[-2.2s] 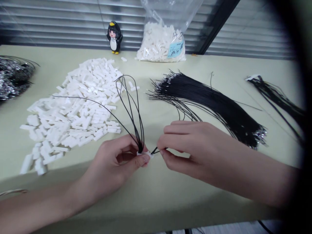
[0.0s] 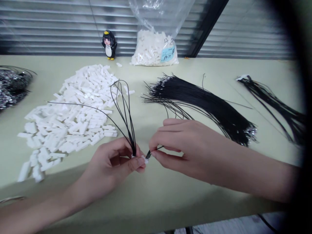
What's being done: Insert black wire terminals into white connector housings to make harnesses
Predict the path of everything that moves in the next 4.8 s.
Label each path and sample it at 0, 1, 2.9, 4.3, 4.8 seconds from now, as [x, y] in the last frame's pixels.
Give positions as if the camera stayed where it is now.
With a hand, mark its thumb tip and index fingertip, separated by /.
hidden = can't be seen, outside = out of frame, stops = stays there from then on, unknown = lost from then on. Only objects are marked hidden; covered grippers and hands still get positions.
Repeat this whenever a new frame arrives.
left hand: [144, 160]/[140, 159] [141, 157]/[138, 157] [144, 155]/[140, 153] stops
right hand: [157, 151]/[157, 155] [153, 156]/[155, 162] [208, 162]/[210, 169] unknown

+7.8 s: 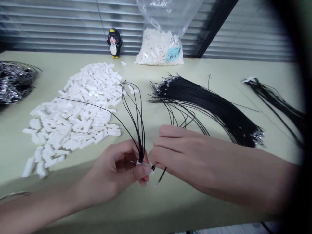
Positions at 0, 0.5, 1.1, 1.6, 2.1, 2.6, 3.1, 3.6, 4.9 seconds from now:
white connector with black wires: [145, 165] [144, 162] [144, 163] [142, 157] [109, 101] hidden hidden hidden hidden
small bunch of black terminal wires: [192, 120] [192, 119] [193, 120] [187, 115] [177, 84] hidden hidden hidden hidden
left hand: [152, 166]/[145, 164] [151, 163]/[142, 162] [151, 162]/[145, 160] [148, 164]/[138, 152] unknown
right hand: [174, 161]/[162, 172] [160, 162]/[156, 168] [164, 157]/[153, 157] [151, 146]/[149, 154] [144, 103]/[141, 102] unknown

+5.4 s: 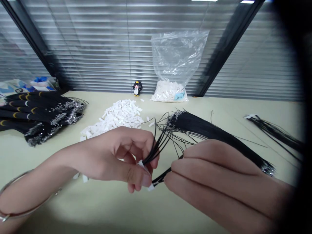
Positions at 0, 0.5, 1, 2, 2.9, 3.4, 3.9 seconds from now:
left hand: [153, 181]/[150, 170] [152, 183]/[150, 173] [153, 186]/[151, 173] [161, 181]/[151, 170] [157, 176]/[152, 169] [157, 178]/[153, 172] [159, 178]/[154, 170]
right hand: [187, 196]/[166, 184] [185, 199]/[167, 187] [186, 194]/[168, 191] [189, 182]/[169, 183] [184, 164]/[186, 172] [176, 172]/[179, 180] [179, 176]/[175, 190]

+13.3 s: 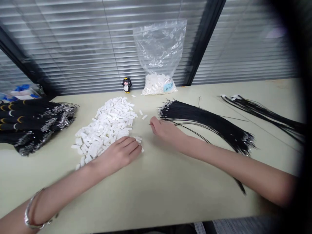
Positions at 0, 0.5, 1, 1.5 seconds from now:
white connector housing: hidden [144, 153] [149, 165] [148, 164]
black terminal wire: [207, 142] [207, 187] [212, 204] [213, 205]
left hand: [134, 150]/[141, 148] [142, 154]/[147, 152] [149, 165]/[152, 159] [152, 170]/[148, 161]
right hand: [158, 128]/[154, 128] [160, 146]/[155, 147] [160, 163]/[159, 164] [161, 163]/[160, 164]

